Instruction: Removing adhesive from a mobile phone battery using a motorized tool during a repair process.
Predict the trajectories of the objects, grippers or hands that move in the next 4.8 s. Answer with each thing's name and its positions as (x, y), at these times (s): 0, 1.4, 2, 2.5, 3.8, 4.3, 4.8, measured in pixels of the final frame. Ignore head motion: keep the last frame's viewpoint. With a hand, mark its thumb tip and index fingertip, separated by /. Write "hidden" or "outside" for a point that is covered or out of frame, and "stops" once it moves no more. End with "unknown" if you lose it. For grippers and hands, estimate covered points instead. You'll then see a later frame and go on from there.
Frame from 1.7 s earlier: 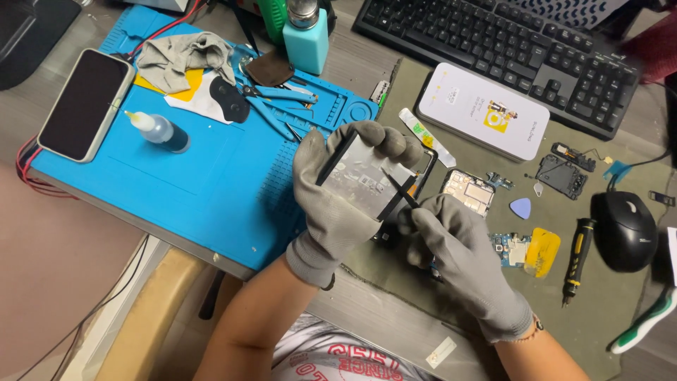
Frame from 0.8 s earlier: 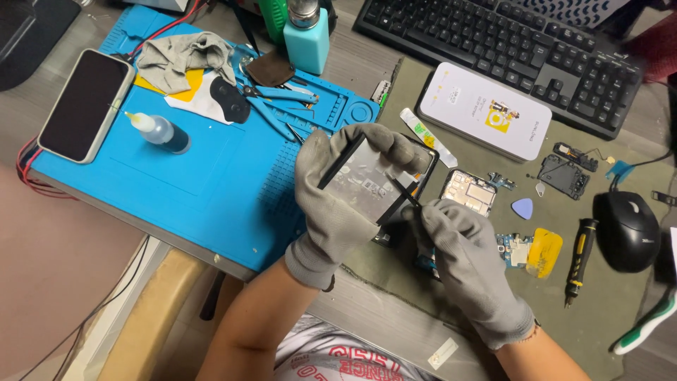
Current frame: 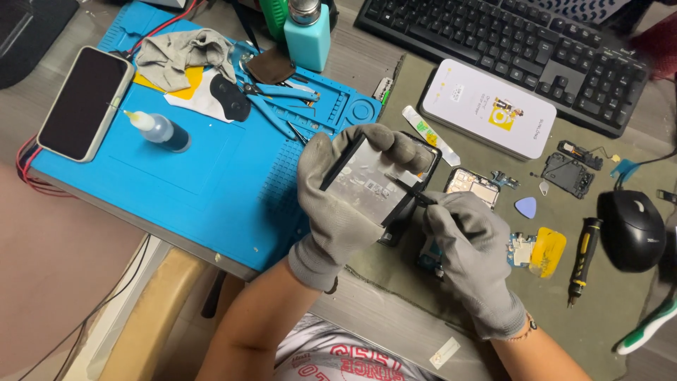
silver phone battery with black edges: (371, 181) (371, 181) (373, 181) (373, 177) (381, 185) (294, 176) (235, 196)
thin black scraping tool: (424, 199) (419, 200) (423, 199) (413, 200) (428, 208) (422, 205) (336, 249)
left hand: (326, 136)/(383, 147) (322, 141)/(385, 149) (328, 139)/(384, 149) (332, 146)/(385, 146) (338, 139)/(392, 146) (194, 148)/(272, 120) (219, 155)/(248, 153)
right hand: (436, 207)/(436, 223) (428, 211)/(428, 226) (440, 211)/(444, 241) (426, 212)/(435, 240) (448, 211)/(434, 219) (432, 218)/(435, 243) (343, 252)/(352, 282)

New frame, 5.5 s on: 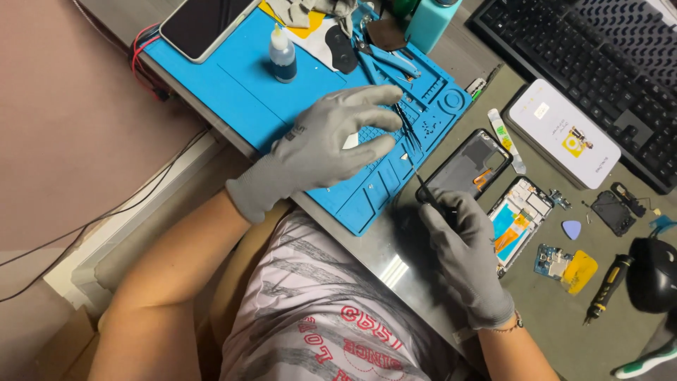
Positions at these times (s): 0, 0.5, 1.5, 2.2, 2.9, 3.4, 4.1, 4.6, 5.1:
thin black scraping tool: (431, 198) (427, 197) (440, 197) (450, 203) (472, 234) (485, 247) (453, 241) (451, 222) (443, 215)
left hand: (389, 138)/(400, 128) (433, 210)/(437, 205) (443, 201)/(432, 221) (458, 208)/(459, 215) (438, 254)/(460, 237) (460, 261)/(470, 242) (427, 255)/(440, 238) (436, 244)/(441, 228) (437, 231)/(446, 221)
right hand: (427, 209)/(427, 205) (425, 216)/(421, 222) (424, 224)/(428, 228) (439, 248)/(449, 248) (521, 231)/(496, 220) (519, 233)/(503, 240) (630, 232)/(600, 231) (531, 214)/(510, 221) (531, 214)/(510, 187)

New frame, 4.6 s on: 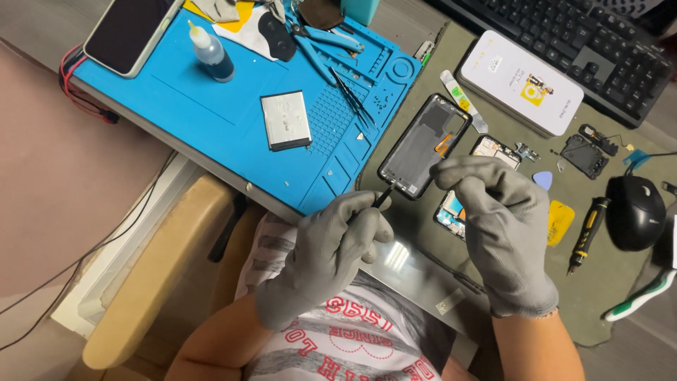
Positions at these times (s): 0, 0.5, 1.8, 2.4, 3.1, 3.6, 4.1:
silver phone battery with black edges: (286, 121) (286, 121) (286, 121) (286, 122) (345, 92) (474, 123) (446, 97)
thin black scraping tool: (381, 199) (372, 194) (356, 135) (307, 86) (383, 51) (567, 72) hidden
left hand: (366, 225)/(375, 206) (363, 211)/(379, 199) (160, 94)/(229, 104) (207, 64)/(251, 94) (237, 53)/(288, 55) (434, 70)/(509, 72) (393, 69)/(456, 42)
right hand: (467, 177)/(445, 187) (463, 176)/(440, 152) (340, 147)/(331, 157) (303, 103)/(305, 109) (366, 67)/(363, 94) (554, 83)/(529, 87) (515, 151)/(498, 126)

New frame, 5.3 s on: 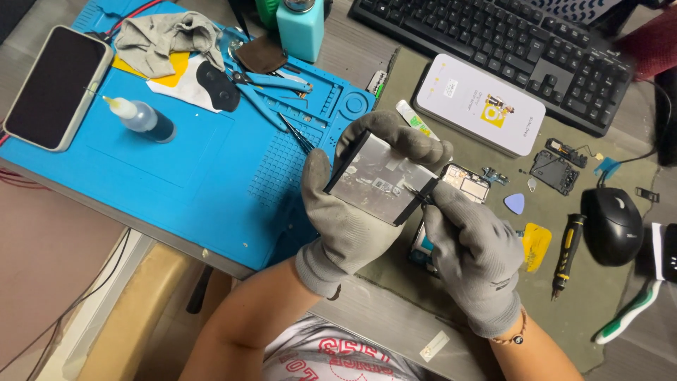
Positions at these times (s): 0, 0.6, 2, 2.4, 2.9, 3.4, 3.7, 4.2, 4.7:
silver phone battery with black edges: (381, 178) (383, 186) (366, 177) (366, 178) (367, 179) (366, 178) (365, 174) (366, 178) (370, 180)
thin black scraping tool: (424, 198) (426, 207) (404, 198) (404, 199) (405, 199) (403, 200) (401, 199) (404, 201) (410, 202)
left hand: (316, 157)/(394, 138) (317, 162)/(391, 147) (303, 153)/(371, 127) (302, 157)/(372, 130) (303, 157)/(376, 131) (304, 155)/(373, 129) (309, 143)/(379, 124) (313, 134)/(386, 126) (313, 135)/(388, 124)
right hand: (434, 208)/(439, 193) (434, 213)/(451, 233) (404, 210)/(407, 236) (414, 202)/(430, 238) (411, 204)/(410, 239) (420, 204)/(442, 239) (406, 209)/(408, 234) (415, 198)/(405, 245) (406, 210)/(432, 222)

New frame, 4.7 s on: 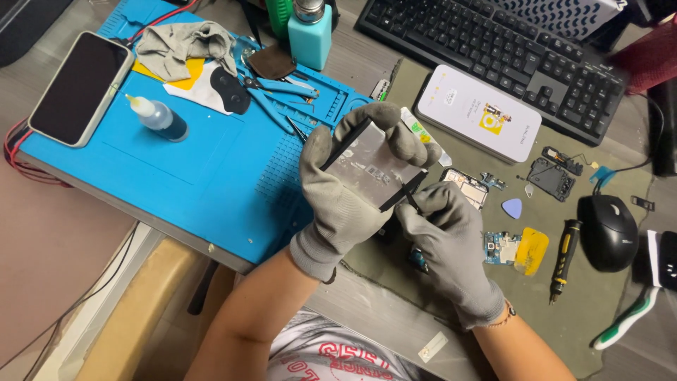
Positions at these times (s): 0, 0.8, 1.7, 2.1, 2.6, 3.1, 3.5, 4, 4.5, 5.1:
silver phone battery with black edges: (373, 166) (351, 150) (329, 188) (257, 172) stops
thin black scraping tool: (410, 200) (418, 196) (424, 206) (418, 204) (400, 218) (395, 248) (398, 250) (395, 251) (393, 267) (411, 258)
left hand: (321, 129)/(391, 120) (274, 120)/(351, 89) (274, 144)/(330, 139) (222, 130)/(260, 128) (333, 205)/(335, 172) (379, 238)/(379, 253) (310, 221)/(330, 227) (363, 249)/(373, 251) (367, 253)/(379, 270) (394, 270)/(403, 252)
right hand: (407, 208)/(431, 219) (411, 209)/(427, 231) (429, 219)/(414, 205) (425, 217)/(410, 209) (403, 235)/(392, 222) (407, 246)/(405, 246) (403, 258)/(415, 271) (409, 258)/(404, 252) (414, 270)/(420, 286) (424, 270)/(423, 276)

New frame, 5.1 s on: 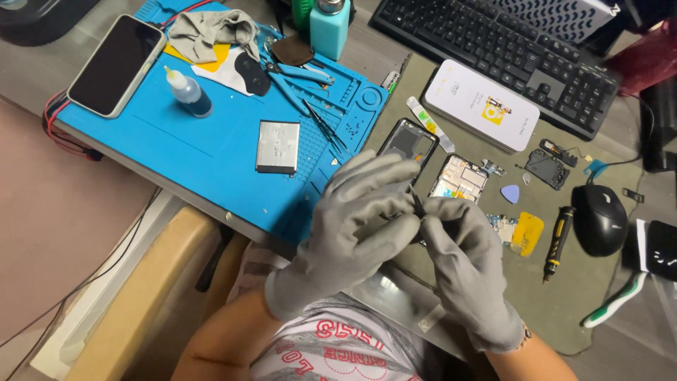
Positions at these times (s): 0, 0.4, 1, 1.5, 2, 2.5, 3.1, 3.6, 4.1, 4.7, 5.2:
thin black scraping tool: (419, 207) (420, 205) (424, 209) (413, 228) (406, 228) (305, 194) (293, 199) (304, 212) (331, 209) (339, 221) (341, 223)
black tweezers: (325, 127) (325, 127) (325, 127) (325, 127) (325, 127) (325, 127) (314, 124) (355, 105) (447, 182) (436, 233) (442, 243)
left hand: (406, 210)/(413, 195) (420, 211)/(428, 185) (412, 230)/(431, 197) (405, 234)/(419, 206) (395, 230)/(411, 209) (300, 198)/(329, 223) (300, 233)/(310, 251) (304, 222)/(310, 272) (325, 217)/(335, 263) (335, 232)/(339, 275) (336, 234)/(344, 282)
right hand: (430, 224)/(428, 230) (429, 223)/(431, 242) (436, 226)/(438, 235) (401, 254)/(370, 243) (412, 244)/(410, 244) (359, 255)/(369, 263) (308, 145)/(336, 147) (355, 124)/(360, 153) (400, 181)/(389, 183) (365, 218)/(362, 210) (372, 226)/(357, 208)

